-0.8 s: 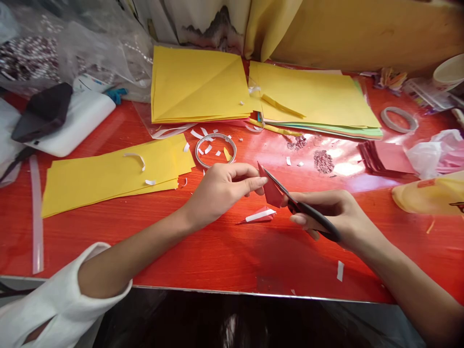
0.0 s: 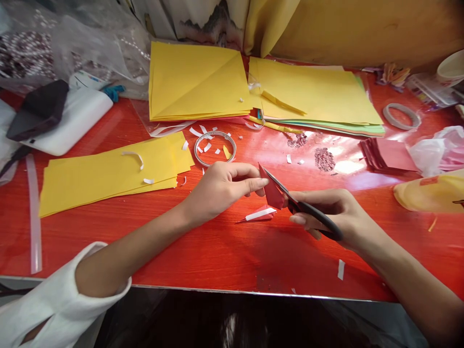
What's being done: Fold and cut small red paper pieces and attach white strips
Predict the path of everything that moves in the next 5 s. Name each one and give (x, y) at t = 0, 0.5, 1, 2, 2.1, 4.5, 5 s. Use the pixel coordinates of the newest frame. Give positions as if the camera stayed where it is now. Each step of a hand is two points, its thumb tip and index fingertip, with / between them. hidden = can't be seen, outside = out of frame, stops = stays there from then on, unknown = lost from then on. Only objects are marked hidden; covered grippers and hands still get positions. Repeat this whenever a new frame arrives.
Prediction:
black-handled scissors: (299, 205) (296, 206) (326, 184) (281, 182) stops
folded red paper piece: (273, 190) (279, 209) (275, 199) (264, 190) (265, 189) (296, 180) (294, 185)
left hand: (269, 182)/(266, 195) (277, 197)/(278, 206) (275, 191)/(273, 200) (270, 187)/(263, 184) (270, 186)/(264, 182) unknown
right hand: (285, 223)/(273, 206) (285, 223)/(275, 213) (299, 198)/(295, 159) (283, 196)/(283, 167) (283, 196)/(281, 168) (297, 185)/(285, 188) (294, 188)/(282, 193)

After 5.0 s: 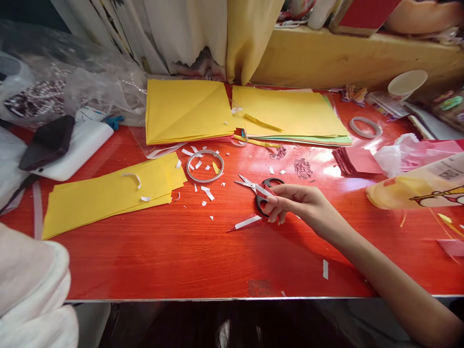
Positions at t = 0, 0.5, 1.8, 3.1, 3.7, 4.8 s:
folded red paper piece: (268, 195) (243, 199) (242, 203) stops
thin roll of white tape: (205, 166) hidden (220, 165) (225, 166) (212, 163) (218, 160)
right hand: (272, 197)/(264, 202) (244, 201)/(249, 204) (244, 175)/(244, 180) (242, 180)/(241, 185) (241, 176)/(245, 184) (239, 182)/(239, 183)

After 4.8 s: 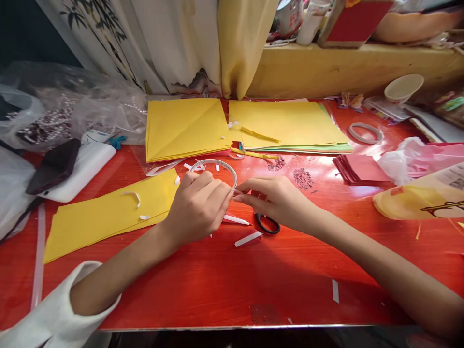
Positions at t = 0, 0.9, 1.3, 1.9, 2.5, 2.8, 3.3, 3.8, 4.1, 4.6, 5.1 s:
folded red paper piece: (236, 220) (236, 220) (236, 220) (236, 220) (236, 220) (236, 220) (236, 220) (239, 218) (244, 218) (246, 222) (244, 222)
short piece of white tape: hidden (250, 170) (241, 201) (247, 212) (248, 210) (248, 212) (249, 212) (244, 218) stops
left hand: (228, 195)/(226, 197) (213, 186)/(210, 184) (231, 219)/(233, 203) (243, 211)/(242, 216) (241, 208)/(242, 213) (243, 211)/(244, 215) (232, 207)/(231, 205) (235, 216)/(235, 217) (240, 218)/(246, 220) (238, 220)/(247, 220) (237, 221)/(249, 220)
right hand: (235, 199)/(236, 200) (254, 172)/(248, 180) (246, 202)/(244, 213) (253, 214)/(243, 221) (255, 212)/(253, 216) (254, 213)/(256, 221) (254, 211)/(259, 222) (250, 214)/(254, 224) (250, 213)/(252, 222) (251, 215)/(252, 223) (251, 217)/(250, 223)

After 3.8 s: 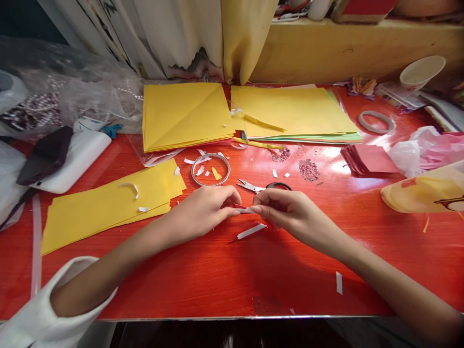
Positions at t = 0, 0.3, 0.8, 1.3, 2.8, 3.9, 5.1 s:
folded red paper piece: (242, 210) (247, 210) (250, 215) (247, 214) (247, 214) (257, 213) (249, 192)
short piece of white tape: (248, 210) (250, 208) (248, 209) (247, 210) (247, 213) (254, 212) (252, 187)
left hand: (238, 208)/(237, 209) (243, 210)/(249, 212) (241, 212)/(250, 212) (239, 213)/(252, 212) (242, 212)/(251, 213) (250, 206)/(255, 215) (245, 191)/(244, 192)
right hand: (254, 206)/(258, 216) (254, 205)/(256, 214) (255, 207)/(255, 215) (255, 209)/(253, 216) (254, 211)/(253, 216) (254, 216)/(260, 231) (268, 195)/(266, 173)

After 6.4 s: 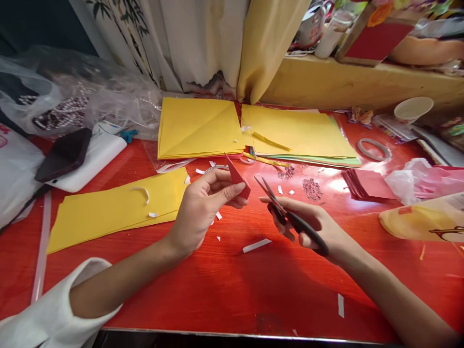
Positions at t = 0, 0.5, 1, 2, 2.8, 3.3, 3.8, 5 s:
black-handled scissors: (286, 215) (281, 222) (279, 222) (278, 223) (279, 224) (281, 223) (277, 223) (273, 222)
right hand: (281, 237)/(262, 202) (272, 237)/(259, 216) (276, 237)/(260, 220) (277, 237)/(261, 219) (278, 236)/(260, 220) (279, 237)/(259, 220) (275, 235)/(258, 220) (271, 233)/(257, 222)

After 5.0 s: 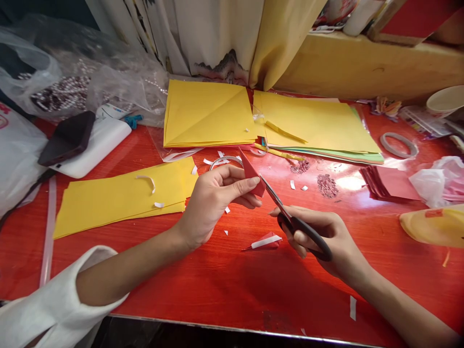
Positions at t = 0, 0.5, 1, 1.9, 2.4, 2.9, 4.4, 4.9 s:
black-handled scissors: (290, 219) (291, 220) (290, 220) (285, 220) (289, 216) (287, 199) (332, 177) (364, 158)
folded red paper piece: (252, 176) (252, 177) (254, 181) (256, 185) (256, 182) (266, 205) (269, 216) (269, 216)
thin roll of white tape: (226, 167) (226, 167) (226, 167) (226, 167) (226, 167) (226, 167) (232, 171) (236, 173)
left hand: (263, 178)/(257, 183) (264, 179)/(258, 184) (265, 185)/(257, 189) (266, 187)/(257, 192) (264, 183)/(258, 189) (257, 201)/(258, 207) (245, 185)/(236, 192) (239, 178)/(241, 182)
right hand: (288, 231)/(271, 218) (288, 232)/(269, 218) (286, 231)/(267, 215) (280, 233)/(266, 220) (288, 223)/(270, 215) (284, 218)/(288, 181) (316, 195)/(347, 153) (345, 178)/(388, 136)

